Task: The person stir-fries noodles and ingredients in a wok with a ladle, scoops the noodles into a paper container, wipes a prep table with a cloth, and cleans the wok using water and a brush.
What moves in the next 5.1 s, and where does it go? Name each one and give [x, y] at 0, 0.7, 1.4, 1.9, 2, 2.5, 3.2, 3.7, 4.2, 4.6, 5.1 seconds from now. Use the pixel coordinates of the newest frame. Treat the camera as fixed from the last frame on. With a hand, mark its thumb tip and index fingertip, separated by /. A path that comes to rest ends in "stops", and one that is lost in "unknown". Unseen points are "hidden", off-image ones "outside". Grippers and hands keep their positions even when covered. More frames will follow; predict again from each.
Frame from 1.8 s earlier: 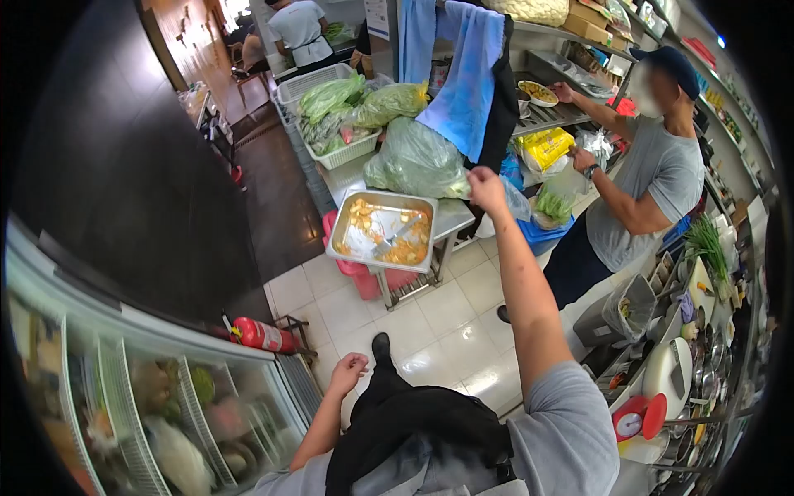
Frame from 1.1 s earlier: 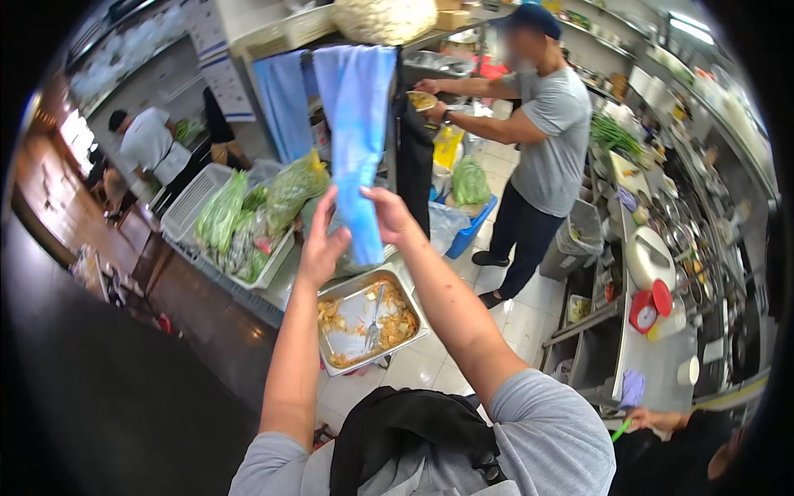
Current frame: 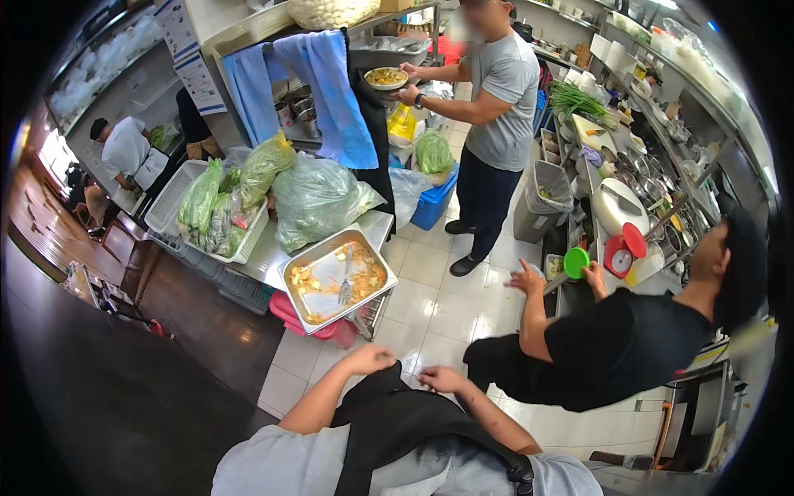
left hand: [391, 360]/[388, 354] [376, 340]/[367, 350] [425, 376]/[418, 368] [583, 409]/[570, 409] [588, 419]/[576, 419] [606, 411]/[599, 420] [569, 478]/[572, 476] [649, 408]/[647, 408] [628, 458]/[629, 460] [706, 442]/[707, 422] [725, 423]/[726, 406]
right hand: [418, 378]/[422, 382] [488, 368]/[490, 385] [567, 391]/[565, 376] [635, 365]/[625, 356] [641, 364]/[631, 355] [629, 386]/[634, 380] [656, 420]/[655, 413] [673, 386]/[672, 382] [685, 379]/[684, 375] [732, 351]/[722, 359] [737, 339]/[731, 344]

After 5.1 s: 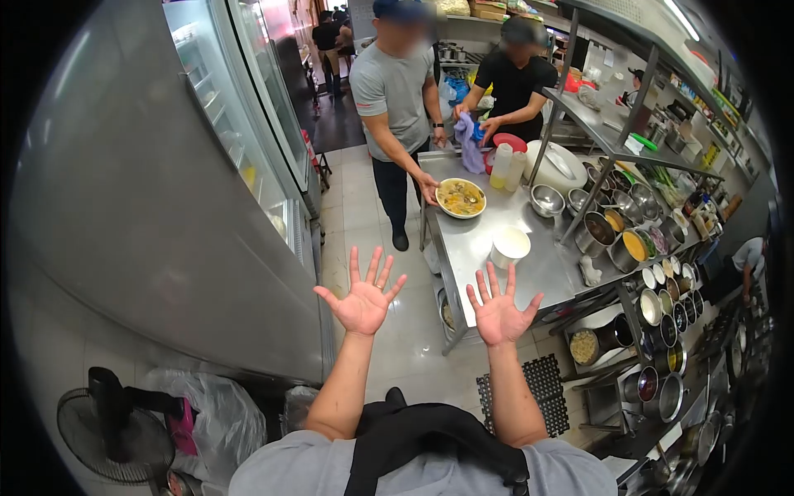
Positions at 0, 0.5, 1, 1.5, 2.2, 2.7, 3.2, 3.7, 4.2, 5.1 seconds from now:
left hand: [315, 288]/[356, 247] [379, 354]/[420, 310] [421, 357]/[455, 342] [399, 468]/[395, 463] [423, 415]/[417, 422] [405, 442]/[400, 448] [424, 415]/[420, 418] [475, 354]/[467, 370] [466, 378]/[458, 387] [408, 416]/[411, 421]
right hand: [546, 295]/[513, 263] [600, 336]/[569, 306] [569, 347]/[537, 337] [533, 448]/[531, 453] [517, 415]/[516, 420] [531, 437]/[530, 445] [524, 422]/[522, 430] [594, 378]/[590, 380] [594, 382]/[589, 378] [498, 422]/[500, 426]

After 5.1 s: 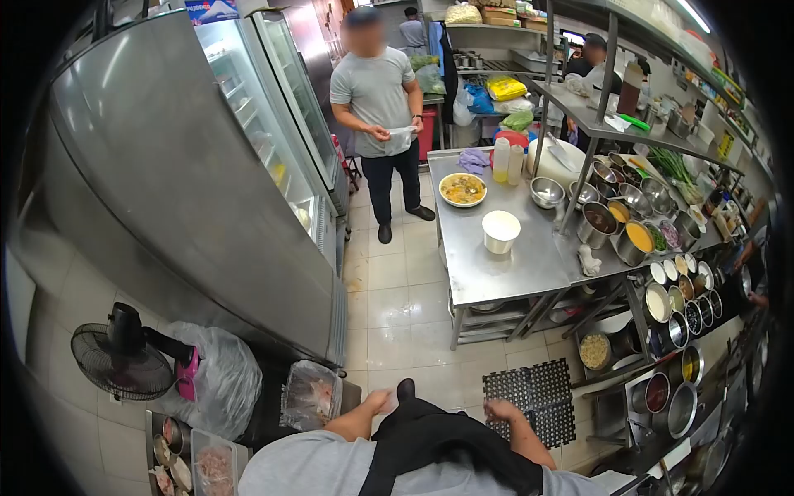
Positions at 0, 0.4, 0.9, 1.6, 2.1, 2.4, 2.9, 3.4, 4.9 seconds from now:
left hand: [392, 389]/[394, 395] [375, 415]/[373, 420] [397, 393]/[395, 397] [391, 406]/[389, 408] [389, 408]/[386, 412] [386, 408]/[383, 412] [452, 410]/[457, 410] [462, 399]/[459, 405] [585, 399]/[585, 402]
right hand: [481, 408]/[484, 414] [501, 446]/[505, 452] [494, 407]/[494, 416] [495, 419]/[498, 421] [490, 432]/[501, 428] [492, 421]/[500, 421] [494, 419]/[502, 420] [483, 441]/[481, 461] [589, 435]/[581, 426]

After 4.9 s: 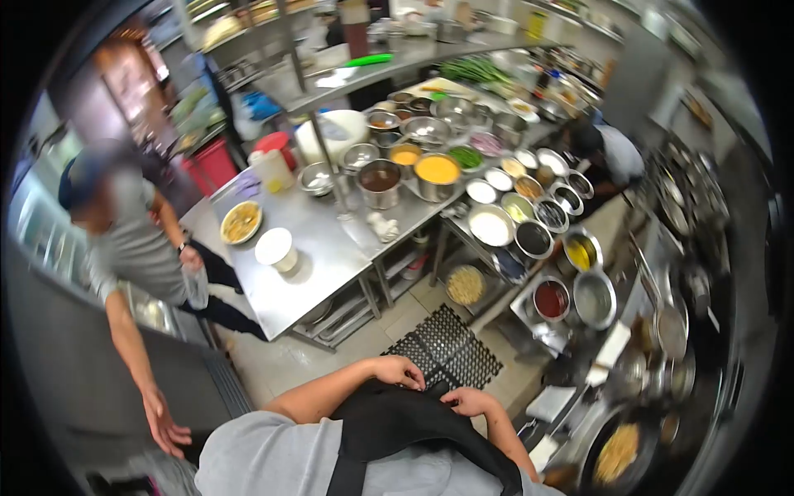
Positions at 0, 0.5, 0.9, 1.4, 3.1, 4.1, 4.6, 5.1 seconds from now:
left hand: [418, 385]/[423, 385] [415, 381]/[416, 382] [383, 350]/[384, 347] [374, 409]/[376, 404] [333, 409]/[336, 413] [239, 313]/[241, 310] [220, 236]/[234, 240] [217, 237]/[233, 237]
right hand: [452, 412]/[438, 406] [497, 403]/[493, 404] [491, 381]/[491, 378] [475, 339]/[474, 336] [400, 367]/[395, 367] [261, 199]/[263, 205] [247, 198]/[251, 209] [247, 197]/[250, 203]

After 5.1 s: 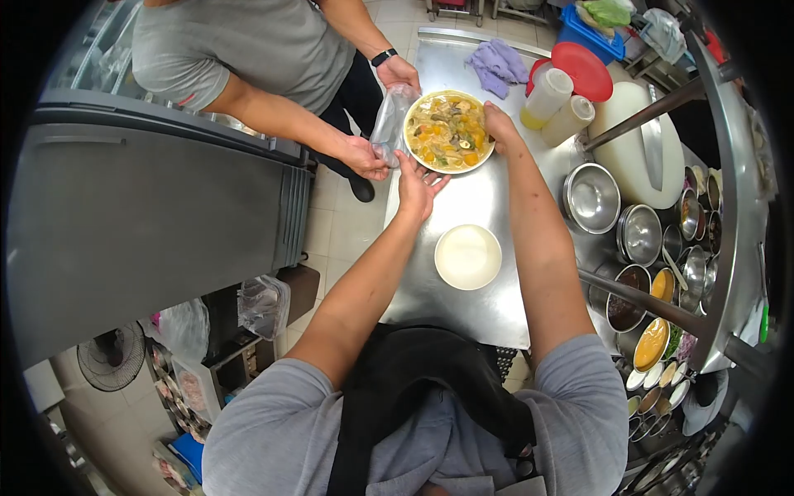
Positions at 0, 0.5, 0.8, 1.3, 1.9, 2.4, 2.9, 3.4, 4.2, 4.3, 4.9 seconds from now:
white soup bowl: [449, 131] [450, 133] [452, 132] [456, 135] [475, 141] [482, 141] [482, 135] [476, 124] [461, 112] [460, 110] [445, 113]
clear plastic bag: [392, 123] [392, 123] [392, 123] [402, 116] [417, 132] [426, 131] [427, 130] [423, 124] [421, 96] [422, 95] [413, 180]
left hand: [395, 152]/[420, 150] [391, 149]/[417, 149] [397, 131]/[390, 139] [396, 117]/[392, 118] [418, 119]/[411, 123] [427, 116]/[424, 126] [427, 115]/[425, 114] [420, 115]/[416, 119] [404, 116]/[399, 116] [403, 115]/[400, 115] [404, 120]/[407, 111]
right hand: [487, 104]/[482, 106] [494, 109]/[482, 109] [497, 109]/[485, 108] [504, 108]/[490, 113] [524, 105]/[511, 112] [527, 96]/[519, 104] [511, 90]/[520, 105] [502, 86]/[513, 95] [483, 73]/[479, 70] [482, 69]/[478, 66] [442, 58]/[448, 47]

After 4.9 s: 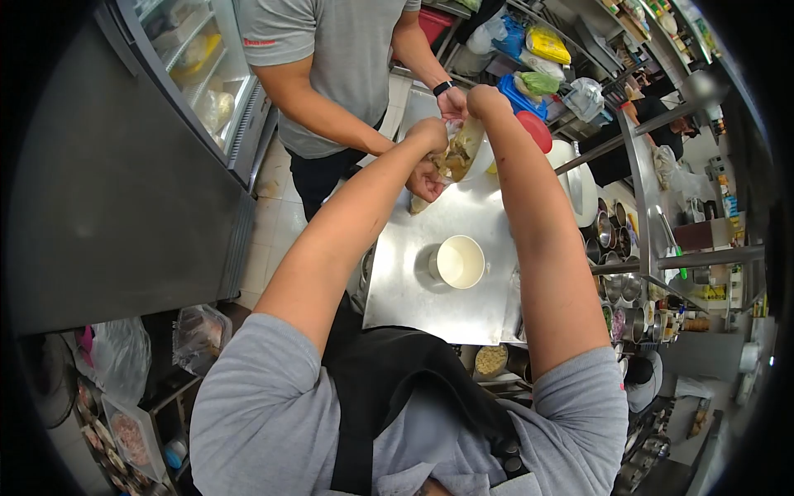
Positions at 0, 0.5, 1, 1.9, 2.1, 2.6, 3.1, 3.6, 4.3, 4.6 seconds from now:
white soup bowl: [464, 149] [479, 143] [476, 155] [478, 189] [468, 196] [469, 203] stops
clear plastic bag: [421, 198] [422, 197] [424, 184] [457, 127] stops
left hand: [435, 148]/[434, 142] [437, 141]/[434, 139] [432, 153]/[424, 143] [323, 396]/[314, 396] [327, 402]/[321, 400] [325, 357]/[316, 354] [295, 375]/[291, 366] [378, 374]/[368, 369] [496, 412]/[485, 410] [528, 349]/[514, 344]
right hand: [479, 111]/[478, 104] [499, 113]/[502, 113] [511, 151]/[506, 148] [508, 194]/[502, 188] [498, 200]/[493, 194] [505, 230]/[501, 235] [465, 414]/[454, 422] [443, 488]/[430, 481] [456, 484]/[448, 476] [462, 492]/[456, 484]

